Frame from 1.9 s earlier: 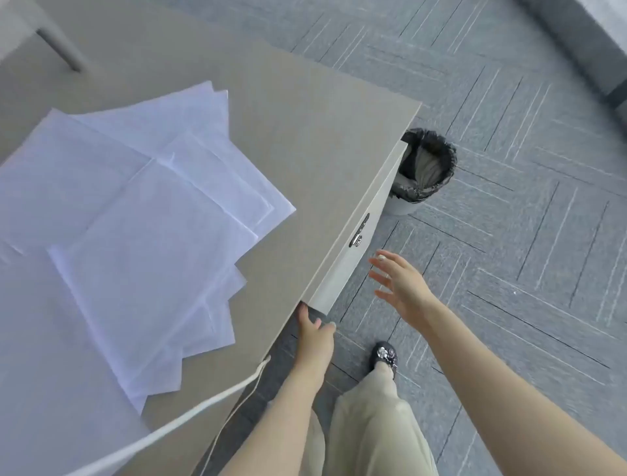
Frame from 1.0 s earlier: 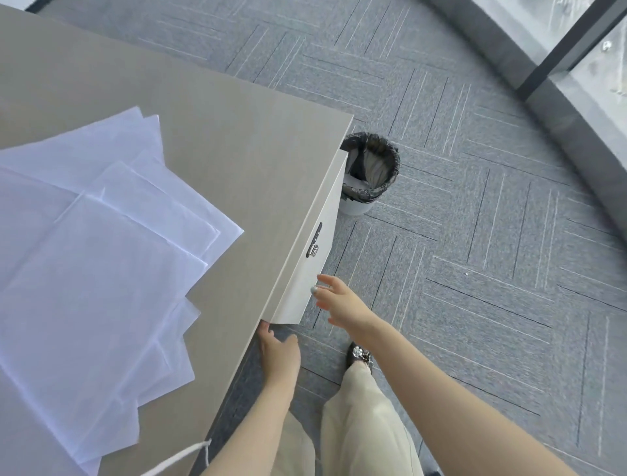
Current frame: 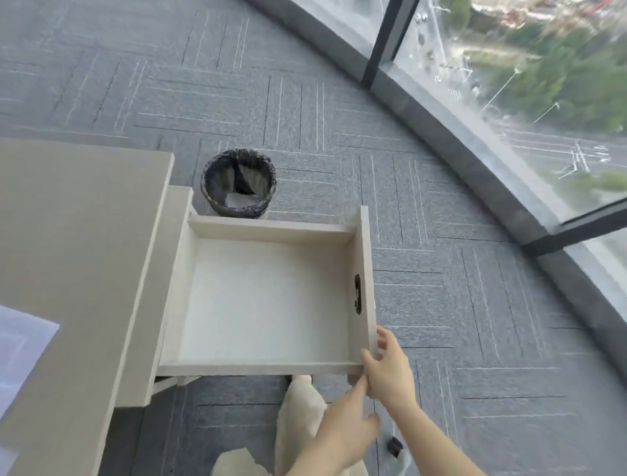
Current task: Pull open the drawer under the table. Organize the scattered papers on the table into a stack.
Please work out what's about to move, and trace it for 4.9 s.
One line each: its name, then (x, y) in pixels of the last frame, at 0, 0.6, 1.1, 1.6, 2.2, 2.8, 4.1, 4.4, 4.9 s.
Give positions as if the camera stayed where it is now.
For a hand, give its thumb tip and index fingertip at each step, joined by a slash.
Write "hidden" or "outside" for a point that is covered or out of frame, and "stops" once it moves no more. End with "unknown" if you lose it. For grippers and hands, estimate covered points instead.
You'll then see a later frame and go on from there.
light wooden drawer: (274, 297) (258, 329) (258, 329) (258, 329) (258, 329) (258, 329) hidden hidden hidden
left hand: (374, 404)/(380, 356) (71, 430)/(30, 394) unknown
right hand: (360, 349)/(368, 328) (129, 358)/(158, 282) outside outside outside outside unknown

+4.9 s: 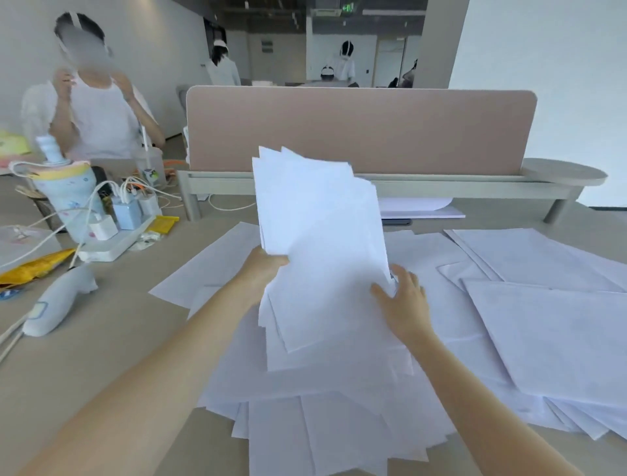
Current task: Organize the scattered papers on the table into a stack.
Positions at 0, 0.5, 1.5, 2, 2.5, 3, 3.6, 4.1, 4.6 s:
bunch of white paper sheets: (321, 255) (324, 174) (232, 274) (128, 371) (116, 383) (98, 377) stops
bunch of white paper sheets: hidden hidden hidden hidden (292, 325) (292, 325) (304, 300) (311, 302) (344, 264)
left hand: (291, 262)/(295, 249) (274, 161)/(270, 153) (179, 238)/(187, 232) (72, 348)/(52, 322) (74, 365)/(76, 320) (319, 387)/(316, 331) (333, 346)/(337, 328) (250, 353)/(285, 336) (263, 285)/(221, 264)
right hand: (373, 283)/(388, 263) (381, 161)/(390, 150) (294, 260)/(287, 237) (198, 331)/(204, 311) (247, 313)/(245, 294) (340, 326)/(338, 302) (334, 333)/(333, 300) (320, 350)/(322, 309) (382, 302)/(391, 313)

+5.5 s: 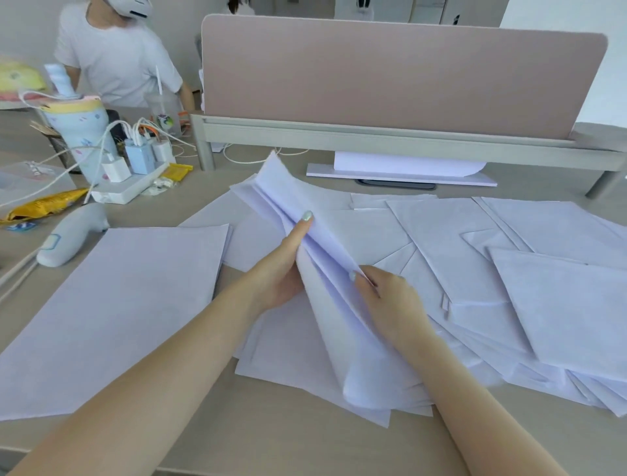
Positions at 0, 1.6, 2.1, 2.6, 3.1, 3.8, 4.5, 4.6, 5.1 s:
bunch of white paper sheets: (328, 280) (309, 274) (346, 280) (333, 279) (334, 273) (337, 267) (367, 224) (347, 249) (334, 287)
left hand: (317, 217)/(334, 230) (236, 220)/(243, 215) (285, 244)/(293, 231) (280, 261)/(289, 256) (270, 234)/(273, 239) (241, 224)/(258, 225) (288, 266)/(292, 268) (294, 278)/(304, 282) (280, 254)/(286, 254)
right hand: (362, 275)/(372, 294) (424, 212)/(420, 217) (430, 279)/(437, 286) (440, 255)/(428, 266) (396, 229)/(384, 251) (377, 256)/(372, 253) (425, 235)/(416, 222) (400, 252)/(395, 242) (387, 273)/(372, 250)

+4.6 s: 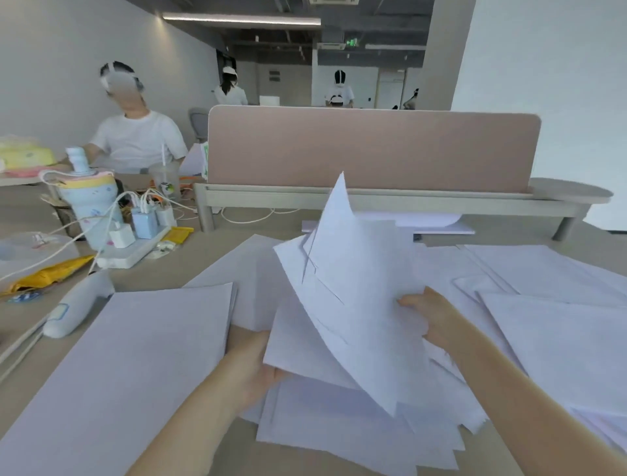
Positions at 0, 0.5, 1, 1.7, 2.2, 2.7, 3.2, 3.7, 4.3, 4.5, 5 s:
bunch of white paper sheets: (348, 304) (341, 344) (329, 180) (317, 211) (302, 236) (182, 331) (143, 393) (103, 375) stops
bunch of white paper sheets: hidden hidden hidden hidden hidden (270, 303) (270, 303) (270, 303) (261, 276) (259, 270) (271, 220)
left hand: (304, 338)/(314, 341) (285, 314)/(289, 313) (290, 204)/(288, 186) (279, 190)/(272, 187) (272, 238)/(274, 244) (166, 297)/(154, 283) (76, 364)/(64, 337) (251, 329)/(242, 301) (208, 326)/(222, 304) (208, 325)/(221, 303) (200, 315)/(213, 298)
right hand: (397, 304)/(391, 294) (388, 326)/(371, 304) (377, 189)/(378, 180) (362, 202)/(357, 209) (337, 252)/(334, 252) (257, 296)/(250, 255) (216, 351)/(203, 350) (288, 324)/(276, 304) (246, 316)/(251, 292) (257, 313)/(254, 291) (328, 228)/(328, 237)

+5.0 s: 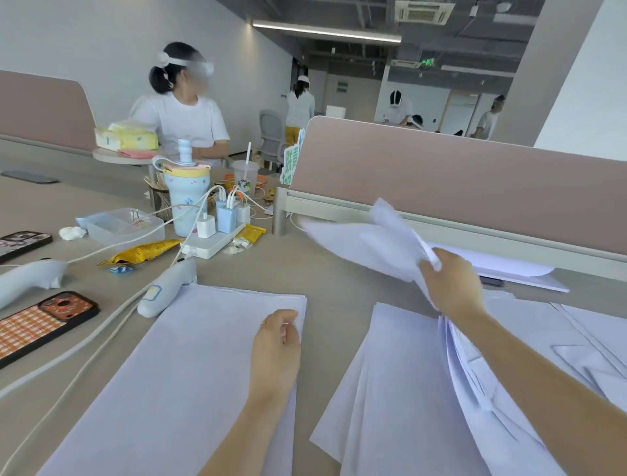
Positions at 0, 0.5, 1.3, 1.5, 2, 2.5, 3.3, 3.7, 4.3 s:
bunch of white paper sheets: (382, 245) (409, 403) (427, 413) (429, 412) (425, 402) (411, 301) (423, 244) (414, 284) (309, 330)
left hand: (283, 324)/(297, 309) (344, 350)/(350, 337) (395, 347)/(382, 357) (401, 342)/(387, 339) (399, 352)/(395, 355) (371, 247)/(387, 247) (380, 251)/(387, 251) (380, 290)/(376, 281) (252, 304)/(253, 291)
right hand: (427, 260)/(426, 271) outside/(446, 447) (457, 385)/(461, 354) (461, 384)/(463, 354) (462, 381)/(464, 351) (472, 322)/(479, 307) (485, 260)/(507, 240) (469, 286)/(461, 271) (365, 319)/(357, 284)

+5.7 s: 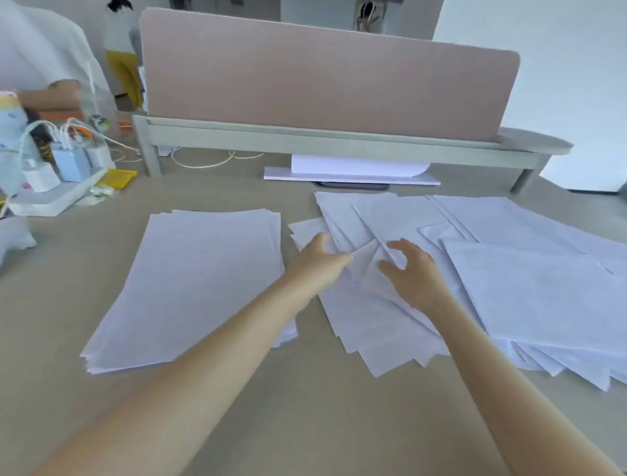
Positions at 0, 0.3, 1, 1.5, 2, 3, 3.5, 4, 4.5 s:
bunch of white paper sheets: (392, 245) (392, 245) (415, 234) (391, 225) (321, 138) (307, 110) (266, 199) (209, 257) (206, 280)
left hand: (345, 253)/(331, 233) (342, 227)/(344, 230) (404, 232)/(399, 234) (367, 235)/(364, 231) (273, 145)/(276, 132) (237, 99)/(238, 83) (228, 212)/(225, 201) (167, 229)/(150, 215) (281, 267)/(266, 239)
right hand: (380, 261)/(386, 242) (439, 275)/(441, 263) (446, 266)/(443, 253) (443, 264)/(443, 252) (446, 270)/(454, 260) (371, 112)/(363, 112) (300, 213)/(298, 211) (267, 256)/(253, 240) (312, 271)/(326, 229)

